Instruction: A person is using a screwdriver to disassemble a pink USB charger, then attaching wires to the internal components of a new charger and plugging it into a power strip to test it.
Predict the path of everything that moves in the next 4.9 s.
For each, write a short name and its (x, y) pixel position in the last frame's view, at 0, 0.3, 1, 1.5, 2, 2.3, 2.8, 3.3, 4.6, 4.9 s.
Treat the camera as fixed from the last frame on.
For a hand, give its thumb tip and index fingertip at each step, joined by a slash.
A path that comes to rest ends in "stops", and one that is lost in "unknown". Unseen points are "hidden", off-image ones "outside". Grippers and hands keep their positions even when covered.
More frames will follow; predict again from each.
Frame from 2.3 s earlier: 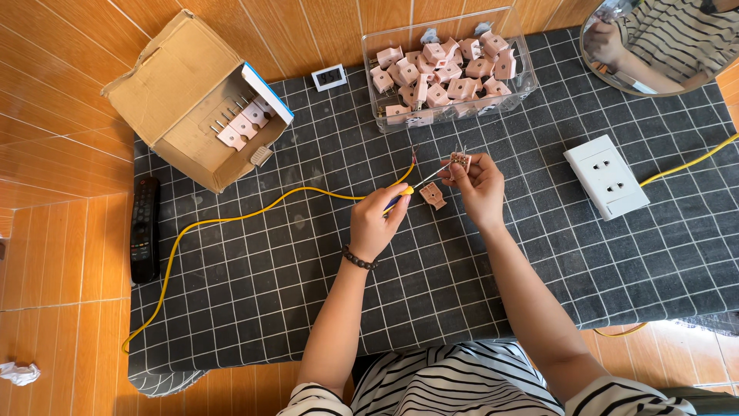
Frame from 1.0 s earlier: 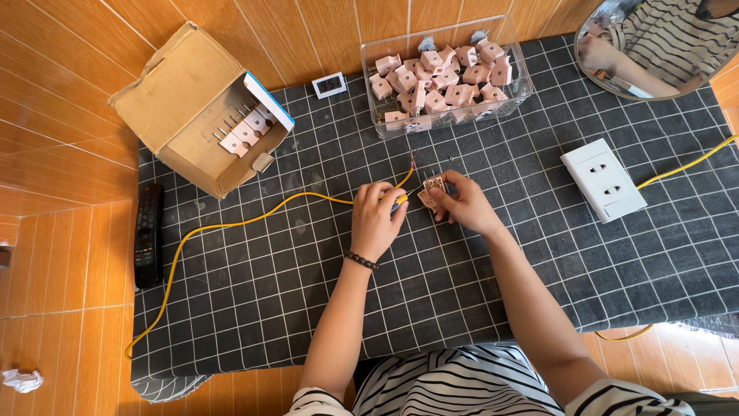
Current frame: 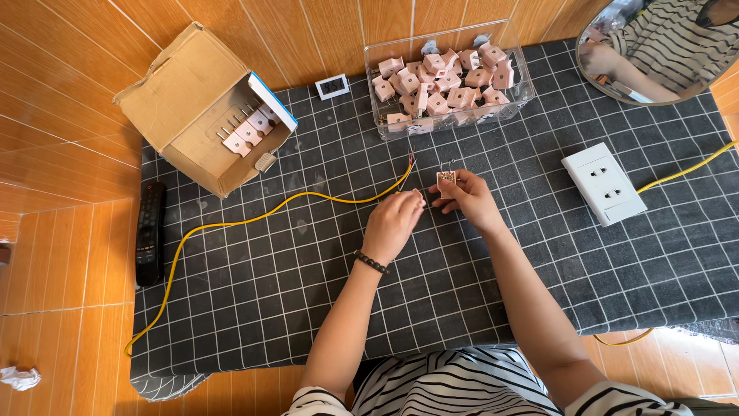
pink plug body with prongs: (447, 183) (436, 188) (432, 197) (431, 193) (424, 199) (429, 190) (449, 179) (439, 185) (400, 190) (402, 192)
pink plug cover half: (420, 198) (411, 184) (425, 213) (416, 197) (423, 200) (429, 190) hidden hidden hidden hidden
left hand: (422, 205)/(421, 200) (399, 190)/(397, 189) (428, 229)/(421, 196) (422, 213)/(405, 182) (424, 215)/(414, 183) (424, 211)/(414, 183) (416, 210)/(419, 207) (416, 202)/(414, 202) (404, 188)/(393, 169) (404, 190)/(394, 173)
right hand: (441, 178)/(437, 179) (431, 185)/(424, 182) (428, 200)/(423, 203) (425, 193)/(419, 186) (426, 193)/(415, 186) (420, 193)/(419, 181) (440, 174)/(439, 167) (430, 183)/(433, 176) (428, 184)/(440, 161) (453, 172)/(453, 157)

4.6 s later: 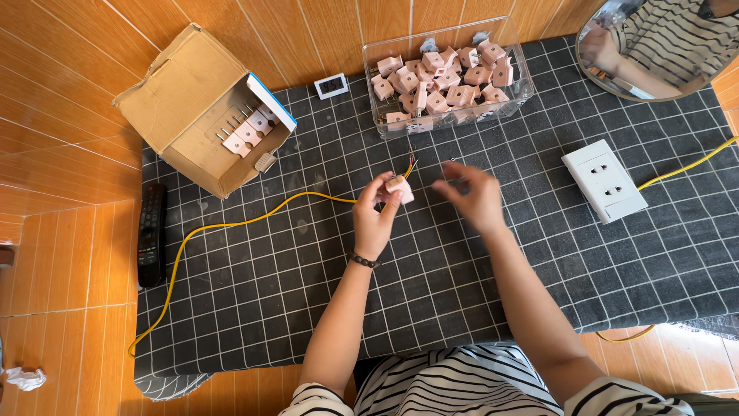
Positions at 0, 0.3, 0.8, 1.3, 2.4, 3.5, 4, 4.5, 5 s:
yellow-handled screwdriver: (388, 204) (388, 204) (388, 204) hidden (394, 198) (413, 196) stops
pink plug body with prongs: (400, 190) (401, 191) (407, 193) (421, 202) (452, 166) (456, 162) (454, 162) stops
left hand: (403, 187)/(392, 168) (404, 189)/(393, 172) (407, 193)/(399, 178) (419, 203)/(416, 190) (395, 207)/(395, 186) (412, 206)/(406, 195) (411, 202)/(408, 193) (406, 197)/(406, 191) (404, 194)/(406, 185)
right hand: (427, 182)/(439, 160) (452, 171)/(452, 156) (451, 171)/(454, 172) (423, 193)/(416, 196) (446, 170)/(444, 162) (448, 170)/(454, 158) (445, 170)/(452, 160) stops

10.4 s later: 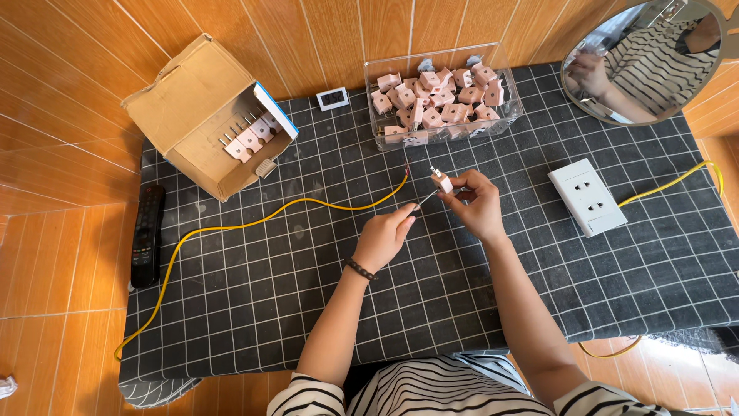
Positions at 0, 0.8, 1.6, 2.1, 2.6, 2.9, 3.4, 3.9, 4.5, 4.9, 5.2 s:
yellow-handled screwdriver: (416, 207) (420, 212) (412, 218) stops
pink plug body with prongs: (442, 183) (443, 184) (416, 206) (247, 155) (235, 159) (228, 161) stops
pink two-prong plug: (381, 102) (381, 102) (381, 102) (381, 102) (381, 102) (381, 102) (381, 102) (381, 102) (379, 100) (377, 98) (395, 72)
left hand: (415, 217)/(417, 202) (418, 220)/(425, 206) (418, 215)/(411, 199) (252, 160)/(244, 148) (228, 158)/(209, 144) (228, 154)/(214, 138) (156, 250)/(130, 238) (159, 249)/(137, 233) stops
right hand: (437, 193)/(449, 180) (436, 193)/(446, 179) (406, 219)/(408, 200) (404, 221)/(404, 198) (410, 216)/(408, 200) (413, 213)/(410, 198) (407, 205)/(405, 196) (370, 113)/(372, 104) (372, 93)/(380, 84) (369, 96)/(381, 81) (378, 75)/(389, 40)

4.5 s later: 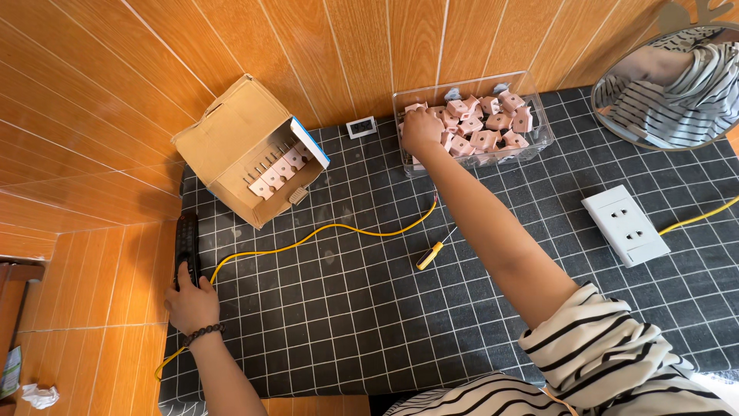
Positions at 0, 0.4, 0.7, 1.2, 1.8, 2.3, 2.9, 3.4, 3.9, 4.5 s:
pink two-prong plug: (407, 130) (406, 129) (426, 106) (458, 210) (456, 231) (459, 230) (462, 229) (464, 228) (470, 222) (476, 214)
left hand: (200, 273)/(179, 259) (199, 272)/(179, 259) (201, 275)/(179, 261) (204, 273)/(180, 258) (202, 270)/(184, 249) (202, 271)/(184, 253) (202, 272)/(181, 256) (204, 274)/(182, 254) (367, 266)/(361, 248) (427, 270)/(428, 249)
right hand: (400, 123)/(408, 114) (399, 127)/(409, 112) (409, 109)/(420, 76) (457, 223)/(465, 190) (453, 230)/(459, 215) (457, 226)/(455, 210) (462, 225)/(459, 210) (464, 224)/(462, 209) (475, 215)/(468, 206) (486, 209)/(476, 204)

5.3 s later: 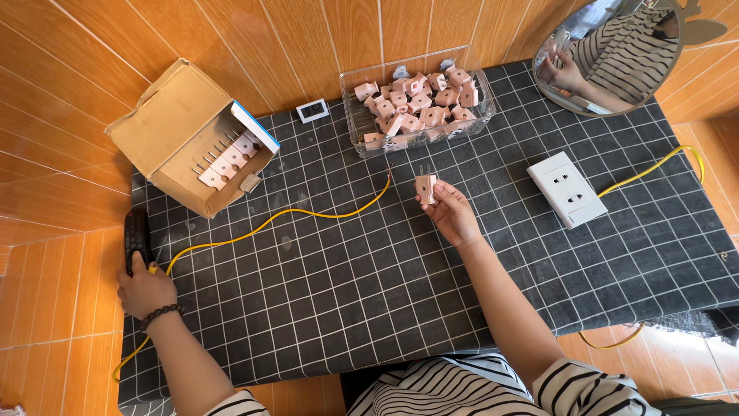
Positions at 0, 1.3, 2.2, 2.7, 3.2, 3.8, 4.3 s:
yellow-handled screwdriver: (154, 267) (138, 263) (75, 303) (98, 295) (96, 302) (103, 303) (108, 287)
black remote control: (137, 248) (137, 241) (60, 305) (80, 290) (77, 295) (82, 297) (88, 270)
left hand: (150, 258)/(132, 245) (142, 239)/(126, 240) (103, 264)/(81, 272) (83, 281)/(58, 292) (89, 296)/(65, 310) (97, 301)/(75, 310) (105, 276)/(81, 280)

